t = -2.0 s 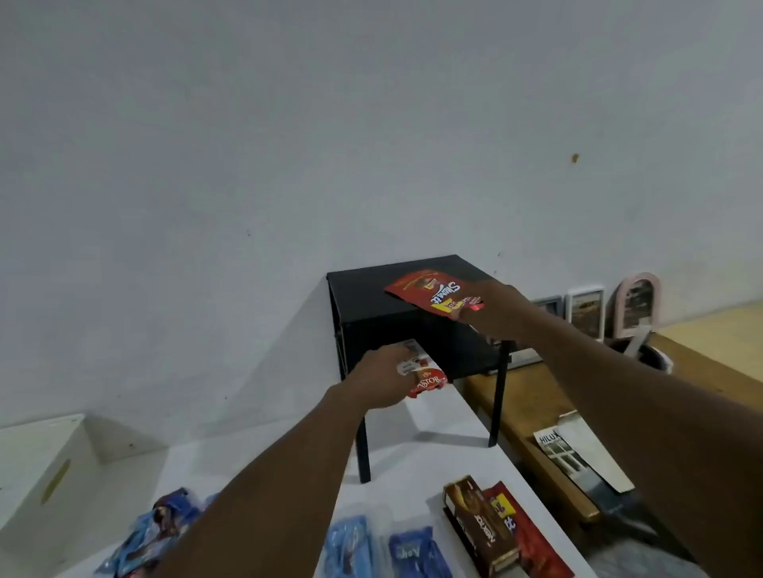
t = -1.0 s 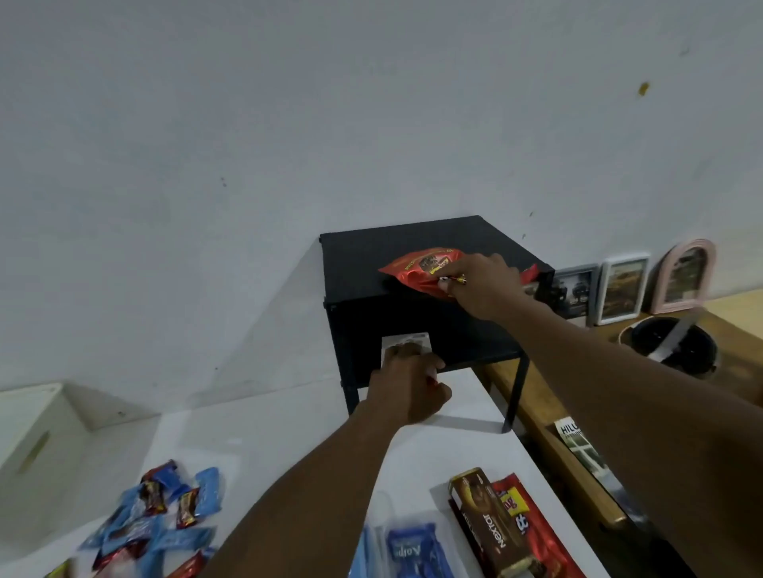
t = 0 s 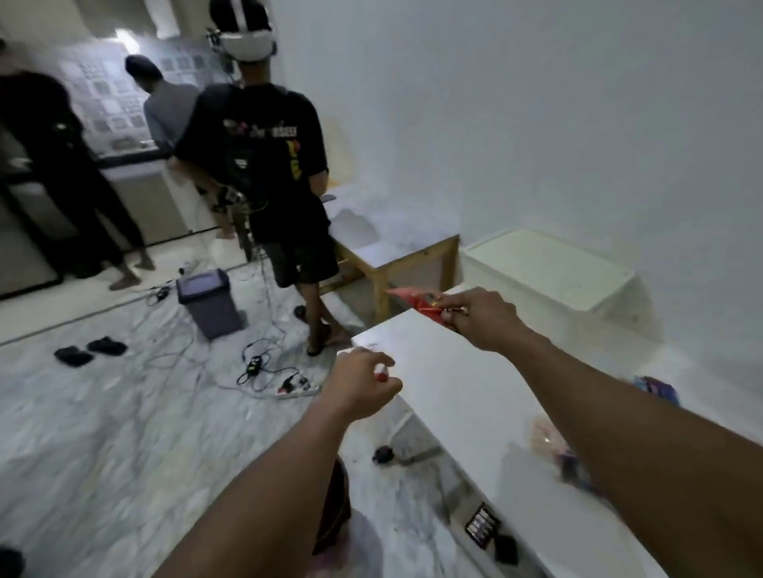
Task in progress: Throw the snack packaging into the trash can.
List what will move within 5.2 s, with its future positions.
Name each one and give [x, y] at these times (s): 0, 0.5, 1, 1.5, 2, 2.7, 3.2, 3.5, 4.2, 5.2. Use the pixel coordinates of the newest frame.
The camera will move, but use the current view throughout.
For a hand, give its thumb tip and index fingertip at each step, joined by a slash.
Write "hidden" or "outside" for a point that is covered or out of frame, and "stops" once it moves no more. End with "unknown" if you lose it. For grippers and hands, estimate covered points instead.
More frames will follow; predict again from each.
red snack pouch: [424, 304] [288, 458] [288, 484] stops
small white and red packet: [376, 367] [266, 521] [312, 522] [323, 536] stops
brown Nextar snack box: outside outside outside outside outside outside outside outside outside [365, 382]
red Beng-Beng pouch with torn top: outside outside outside outside outside outside outside outside outside [431, 381]
left hand: [397, 381]/[396, 369] [266, 479]/[267, 476] [292, 492]/[286, 490] [347, 426]/[345, 420] [738, 502]/[734, 492] outside outside outside outside [386, 391]/[385, 379]
right hand: [439, 312]/[428, 303] [296, 459]/[291, 461] [312, 485]/[312, 488] [368, 429]/[363, 427] outside outside outside outside outside [419, 392]/[426, 365]

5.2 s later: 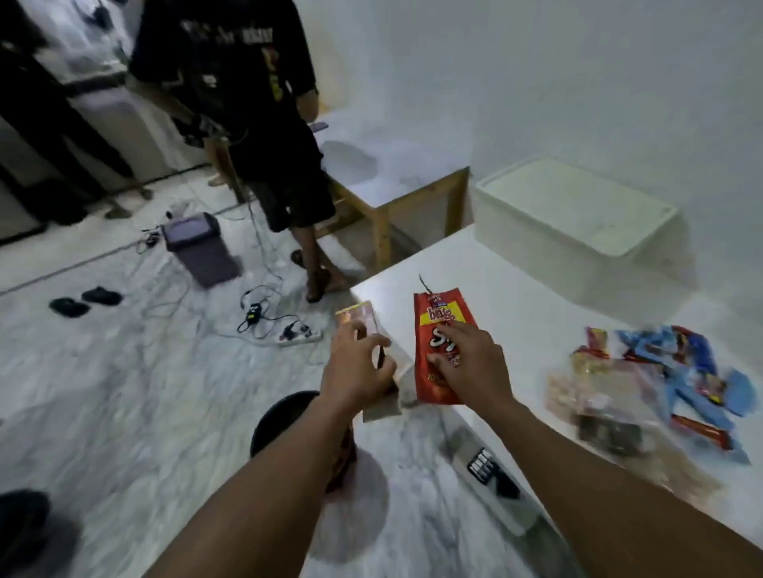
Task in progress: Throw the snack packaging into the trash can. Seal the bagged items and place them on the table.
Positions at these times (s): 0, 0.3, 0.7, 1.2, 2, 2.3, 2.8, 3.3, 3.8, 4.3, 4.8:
brown Nextar snack box: [367, 343] [272, 399] [285, 446] [300, 418] hidden hidden hidden hidden hidden hidden hidden
red Beng-Beng pouch with torn top: [444, 343] [329, 397] [316, 424] [284, 412] hidden hidden hidden hidden hidden hidden hidden
clear bag of pink candies: [596, 391] [596, 391] [596, 391] [596, 391] [596, 391] [596, 391] [583, 403] [586, 404] [734, 265] outside outside
left hand: [391, 356]/[390, 341] [293, 403]/[296, 400] [291, 435]/[295, 434] [282, 418]/[283, 419] [487, 340]/[486, 333] [577, 377]/[575, 365] [600, 366]/[604, 356] [627, 368]/[619, 366] outside outside outside
right hand: [429, 356]/[437, 325] [321, 410]/[324, 392] [316, 428]/[313, 423] [313, 408]/[308, 409] [515, 371]/[512, 360] [685, 454]/[673, 432] [634, 397]/[644, 397] [640, 396]/[640, 395] outside outside outside

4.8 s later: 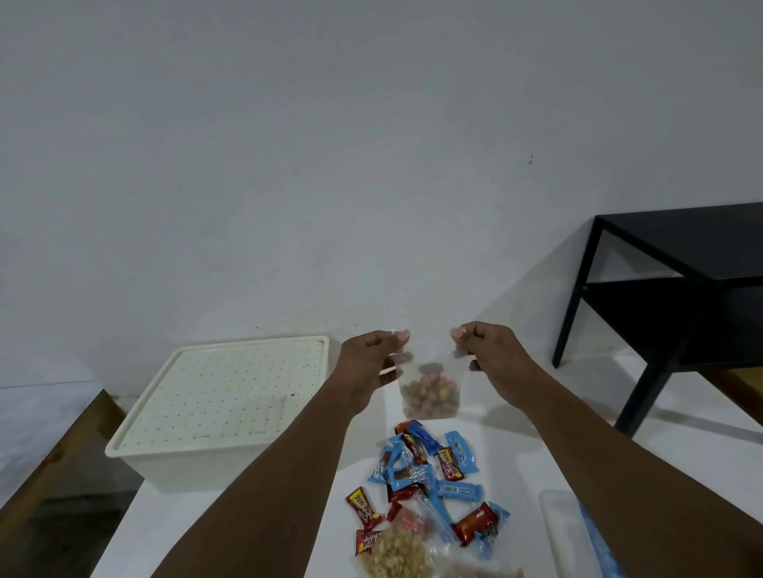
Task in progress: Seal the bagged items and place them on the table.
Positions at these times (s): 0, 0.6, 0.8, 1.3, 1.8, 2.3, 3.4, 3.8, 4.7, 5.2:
clear bag of pink candies: [430, 385] [422, 389] [423, 389] [440, 393] [438, 389] [431, 400] [423, 399] [428, 375] [446, 383] [449, 382]
left hand: [409, 334]/[405, 339] [407, 346]/[400, 356] [415, 347]/[417, 359] [419, 360]/[413, 372] [432, 368]/[435, 379] [428, 362]/[439, 374] [420, 366]/[425, 376] [431, 367]/[418, 368] [422, 361]/[416, 372] [447, 365]/[441, 349]
right hand: [452, 327]/[451, 339] [436, 337]/[437, 348] [442, 334]/[443, 345] [454, 333]/[454, 346] [443, 346]/[439, 349] [430, 350]/[429, 338] [426, 351]/[421, 359] [435, 347]/[430, 353] [446, 350]/[439, 349] [451, 336]/[450, 342]

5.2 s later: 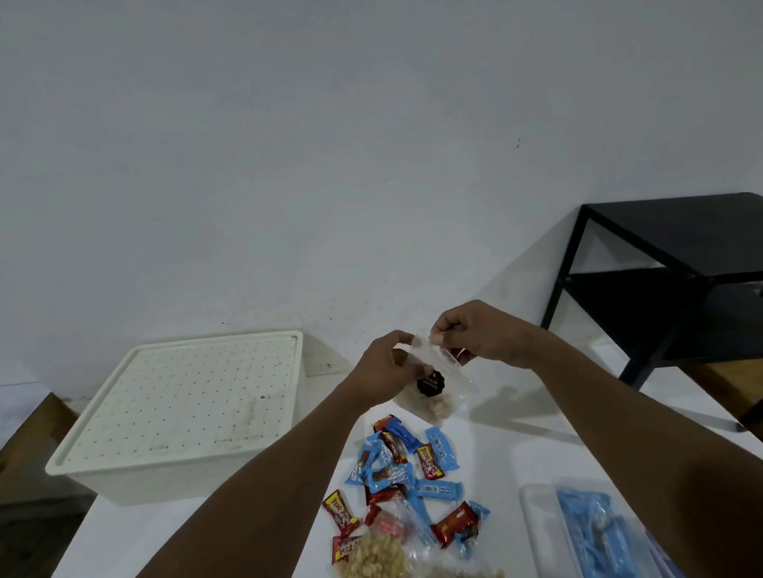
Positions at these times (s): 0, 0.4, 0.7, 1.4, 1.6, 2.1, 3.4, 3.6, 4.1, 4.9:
clear bag of pink candies: [432, 385] [445, 364] [454, 363] [450, 356] stops
clear bag of dark cookies: hidden hidden hidden hidden hidden outside [397, 440] [397, 424] [405, 428] [408, 418]
left hand: [430, 367]/[423, 350] [441, 335]/[436, 342] [450, 338]/[451, 343] [437, 353]/[423, 351] [440, 406]/[434, 405] [443, 544]/[442, 539] [393, 382]/[392, 392] [386, 369]/[388, 379] [400, 370]/[398, 379] [400, 363]/[397, 371]
right hand: [434, 338]/[434, 343] [470, 337]/[467, 333] [478, 343]/[473, 340] [475, 346]/[477, 337] [466, 398]/[463, 397] [470, 524]/[473, 531] [411, 385]/[425, 402] [418, 380]/[433, 394] [433, 373]/[436, 387] [422, 366]/[425, 378]

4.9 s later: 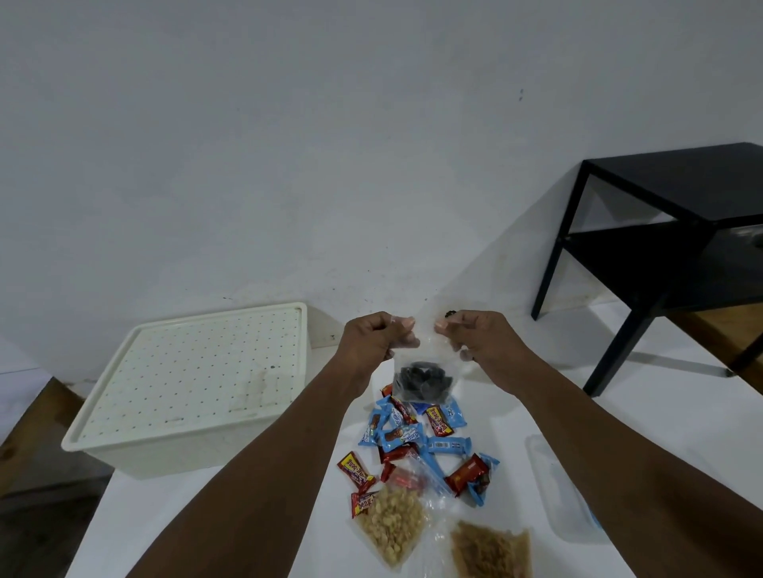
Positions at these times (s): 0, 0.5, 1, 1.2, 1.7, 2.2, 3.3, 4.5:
clear bag of dark cookies: [423, 373] [413, 371] [434, 389] [422, 381] [429, 363] [438, 338] [436, 272] [412, 338]
clear bag of yellow snacks: [393, 517] [393, 517] [393, 517] [393, 517] [393, 517] [393, 517] hidden [393, 534]
left hand: [413, 320]/[410, 328] [401, 316]/[404, 330] [427, 346]/[422, 355] [432, 347]/[428, 354] [417, 340]/[426, 349] [431, 331]/[435, 327] [415, 331]/[410, 327] [405, 495]/[389, 478]
right hand: [435, 322]/[438, 335] [442, 317]/[440, 325] [431, 320]/[434, 324] [436, 326]/[433, 317] [439, 327]/[430, 305] [456, 282]/[455, 278] [440, 322]/[436, 317] [427, 501]/[426, 501]

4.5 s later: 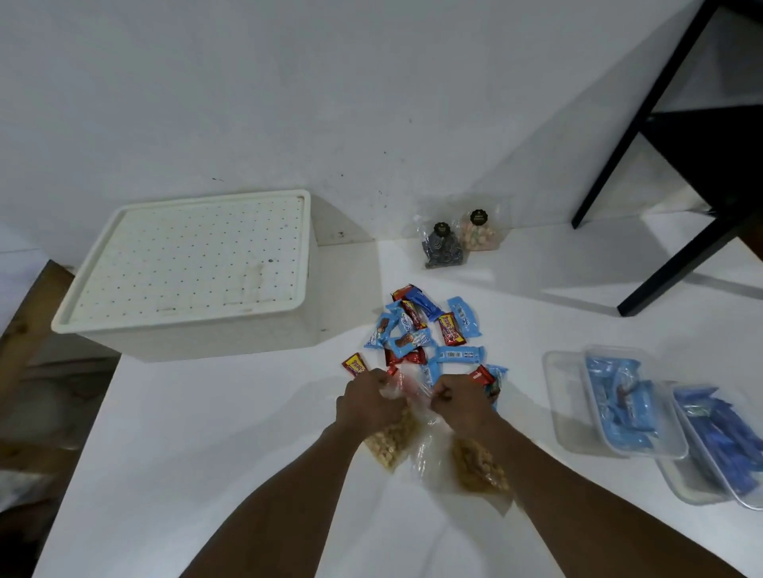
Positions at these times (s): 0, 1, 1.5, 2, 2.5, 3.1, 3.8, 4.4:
clear bag of yellow snacks: [395, 429] [416, 280] [410, 270] [422, 253] [424, 254] [426, 259] [442, 273] [443, 255]
left hand: [410, 398]/[394, 380] [420, 225]/[414, 230] [400, 208]/[394, 217] [408, 196]/[405, 206] [425, 201]/[418, 216] [435, 212]/[427, 225] [438, 221]/[442, 240] [424, 218]/[438, 237]
right hand: [432, 404]/[431, 404] [455, 239]/[465, 252] [459, 207]/[454, 225] [447, 198]/[445, 209] [460, 191]/[456, 211] [448, 200]/[447, 210] [447, 201]/[444, 203] [457, 211]/[442, 188]

